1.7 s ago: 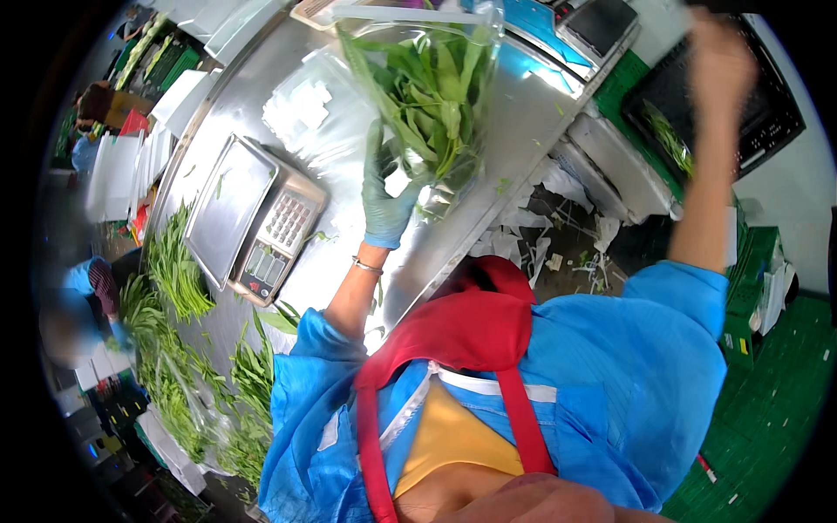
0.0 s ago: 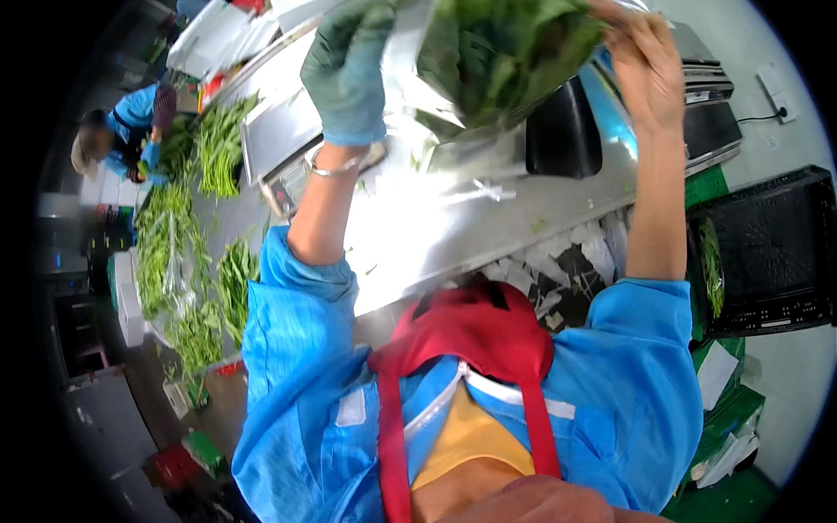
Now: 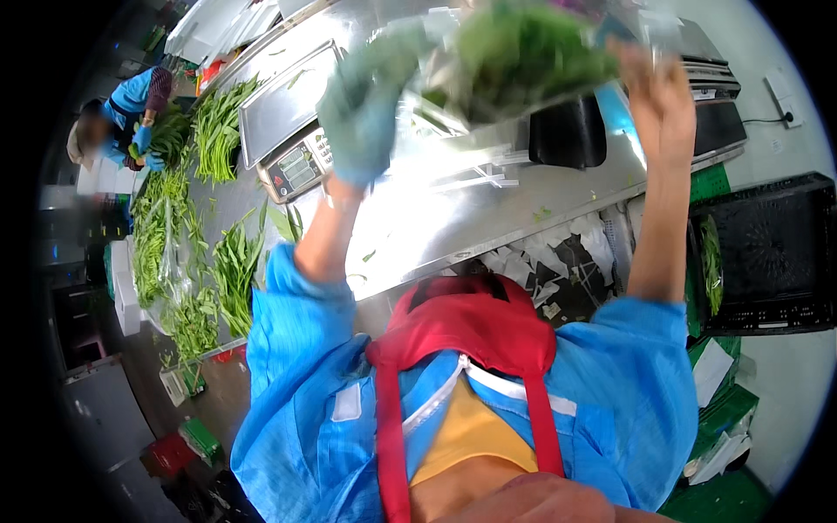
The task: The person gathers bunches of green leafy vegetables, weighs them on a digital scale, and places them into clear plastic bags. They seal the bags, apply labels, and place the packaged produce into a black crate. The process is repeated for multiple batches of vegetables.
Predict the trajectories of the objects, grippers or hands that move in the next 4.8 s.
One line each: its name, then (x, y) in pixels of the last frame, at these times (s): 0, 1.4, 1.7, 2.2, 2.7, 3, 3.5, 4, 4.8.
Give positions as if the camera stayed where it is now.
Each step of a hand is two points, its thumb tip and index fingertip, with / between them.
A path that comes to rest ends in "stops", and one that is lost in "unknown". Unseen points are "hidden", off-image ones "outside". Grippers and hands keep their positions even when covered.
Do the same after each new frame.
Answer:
clear plastic bag of leafy greens: (517, 59) (480, 212) (477, 210) (474, 210) (464, 212) (459, 77) (475, 108) (469, 206) (469, 219)
left hand: (400, 69)/(399, 56) (456, 288)/(456, 291) (449, 292)/(454, 294) (441, 294)/(447, 298) (408, 238)/(421, 238) (335, 4)/(340, 13) (383, 120)/(402, 126) (433, 297)/(439, 298) (439, 301)/(442, 305)
right hand: (650, 78)/(639, 64) (539, 265)/(536, 268) (565, 265)/(561, 265) (555, 255)/(551, 254) (558, 208)/(556, 214) (572, 13)/(569, 18) (575, 109)/(574, 109) (543, 276)/(543, 279) (445, 325)/(443, 321)

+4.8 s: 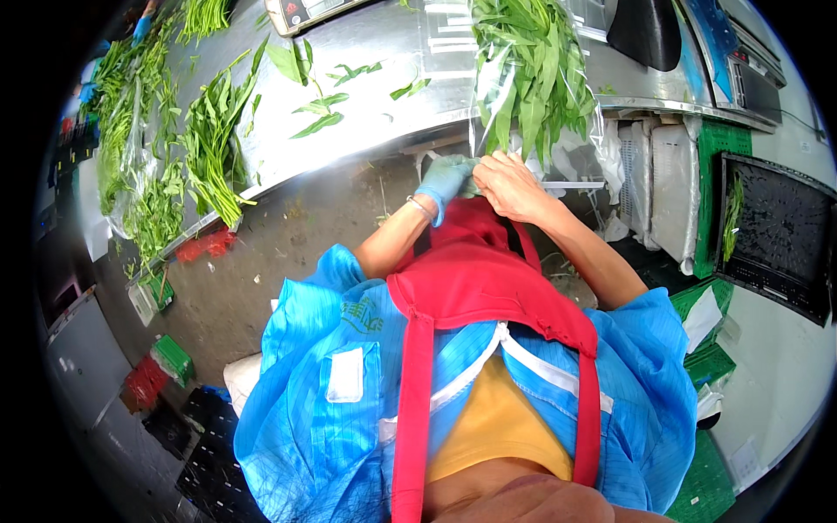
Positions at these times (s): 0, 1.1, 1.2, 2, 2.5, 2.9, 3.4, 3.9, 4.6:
clear plastic bag of leafy greens: (532, 72) (530, 74) (528, 77) (515, 48) (510, 45) (512, 42) (507, 42) outside (489, 84)
left hand: (474, 163)/(477, 167) (470, 145)/(482, 131) (470, 141)/(478, 131) (446, 106)/(450, 106) (446, 75)/(446, 87) (465, 60)/(454, 33) (520, 74)/(524, 40) outside (481, 61)/(506, 52)
right hand: (485, 188)/(485, 182) (602, 142)/(598, 149) (608, 145)/(604, 148) (587, 108)/(578, 111) (575, 83)/(570, 100) (567, 82)/(568, 99) (554, 62)/(556, 69) outside (584, 118)/(572, 92)

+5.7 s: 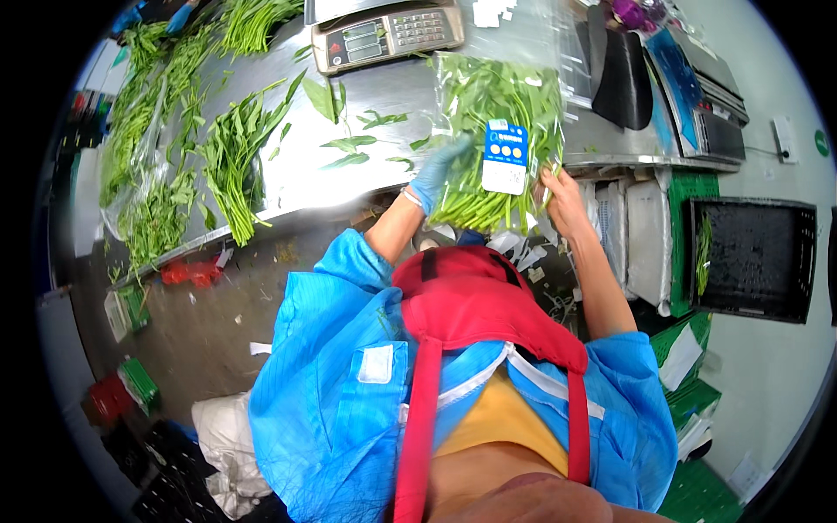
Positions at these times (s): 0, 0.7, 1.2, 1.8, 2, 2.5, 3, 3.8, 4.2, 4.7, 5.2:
clear plastic bag of leafy greens: (497, 141) (521, 184) (506, 225) (499, 237) (492, 235) (499, 167) (516, 141) (525, 140) (533, 141) (522, 142) (533, 134)
left hand: (461, 138)/(479, 137) (500, 177)/(526, 167) (479, 240)/(511, 230) (454, 250)/(493, 237) (449, 242)/(488, 225) (454, 142)/(475, 142) (485, 96)/(485, 74) (582, 179)/(582, 138) (559, 191)/(565, 146) (593, 200)/(599, 165) (603, 197)/(614, 181)
right hand: (546, 167)/(535, 161) (585, 72)/(580, 77) (589, 147)/(601, 148) (542, 159)/(510, 189) (557, 180)/(548, 192) (653, 170)/(641, 173) (636, 165)/(628, 163) (642, 179)/(626, 171) (643, 181)/(628, 171) (619, 195)/(610, 188) (605, 181)/(589, 179)

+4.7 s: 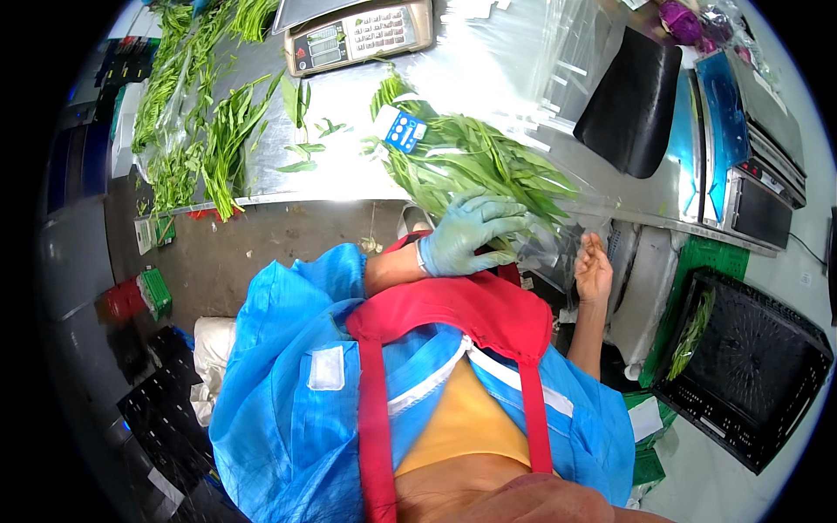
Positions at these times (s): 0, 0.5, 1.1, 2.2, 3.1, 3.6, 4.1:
clear plastic bag of leafy greens: (471, 167) (465, 168) (435, 162) (446, 173) (446, 179) (442, 180) (439, 172)
left hand: (511, 261)/(530, 223) (530, 260)/(548, 246) (514, 264)/(537, 250) (397, 97)/(397, 83) (426, 107)/(438, 101) (422, 113)/(433, 108) (416, 107)/(434, 83)
right hand: (596, 247)/(588, 234) (546, 239)/(530, 229) (427, 145)/(417, 118) (422, 142)/(421, 115) (428, 150)/(427, 115) (430, 162)/(422, 131) (505, 228)/(503, 197)

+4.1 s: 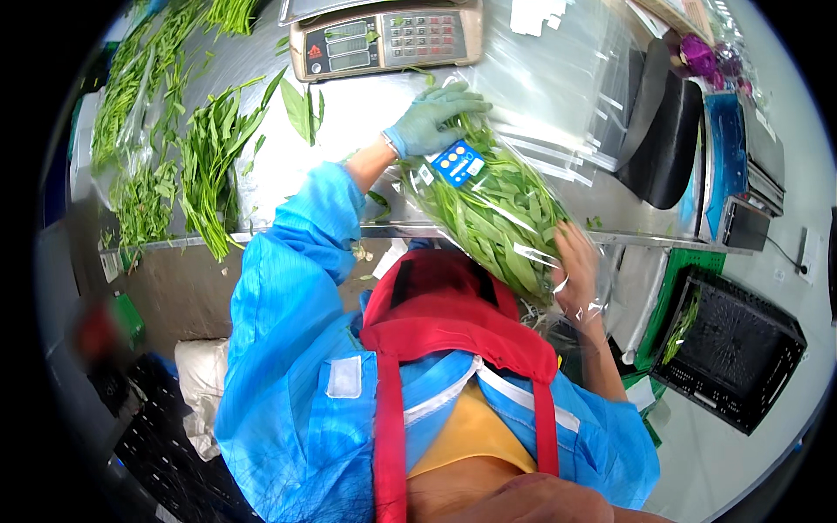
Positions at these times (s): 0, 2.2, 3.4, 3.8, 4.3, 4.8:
clear plastic bag of leafy greens: (494, 209) (512, 215) (529, 228) (529, 229) (523, 220) (526, 223)
left hand: (463, 131)/(486, 108) (496, 195)/(505, 158) (523, 165)/(534, 139) (524, 165)/(535, 138) (523, 161)/(537, 135) (586, 227)/(591, 213)
right hand: (557, 264)/(559, 236) (548, 271)/(546, 269) (563, 333)/(563, 320) (545, 335)/(548, 328) (549, 337)/(547, 333) (528, 327)/(529, 315)

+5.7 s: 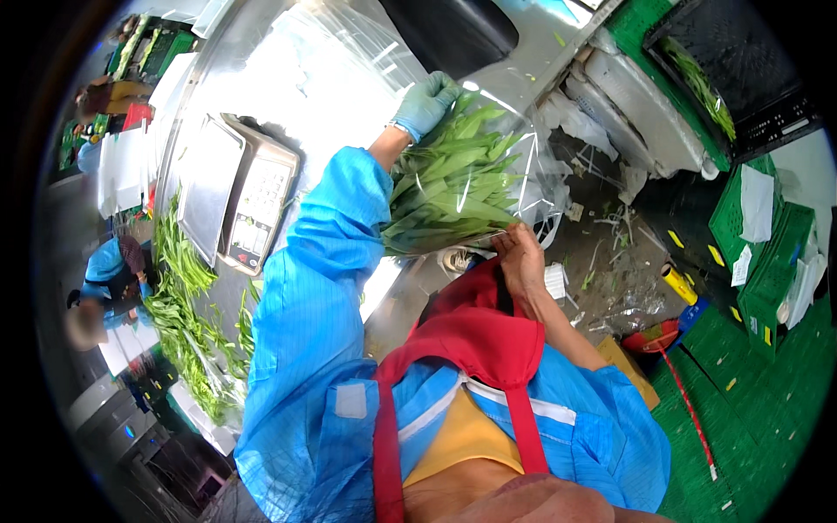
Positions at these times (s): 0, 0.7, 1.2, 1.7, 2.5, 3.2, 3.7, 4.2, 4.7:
clear plastic bag of leafy greens: (451, 177) (282, 152) (419, 199) (419, 196) (414, 194) (416, 191) (419, 189) (409, 195) (278, 120)
left hand: (457, 89)/(458, 94) (195, 230)/(206, 225) (383, 266)/(389, 270) (380, 263)/(384, 265) (376, 262)/(376, 261) (426, 219)/(411, 185) (398, 213)/(383, 188) (376, 228)/(367, 202) (279, 198)/(261, 172)
right hand: (522, 226)/(514, 222) (498, 19)/(478, 24) (511, 209)/(507, 217) (496, 193)/(494, 202) (478, 179)/(477, 191) (465, 167)/(473, 172) (442, 189)/(443, 157) (504, 205)/(463, 187) (289, 70)/(324, 71)

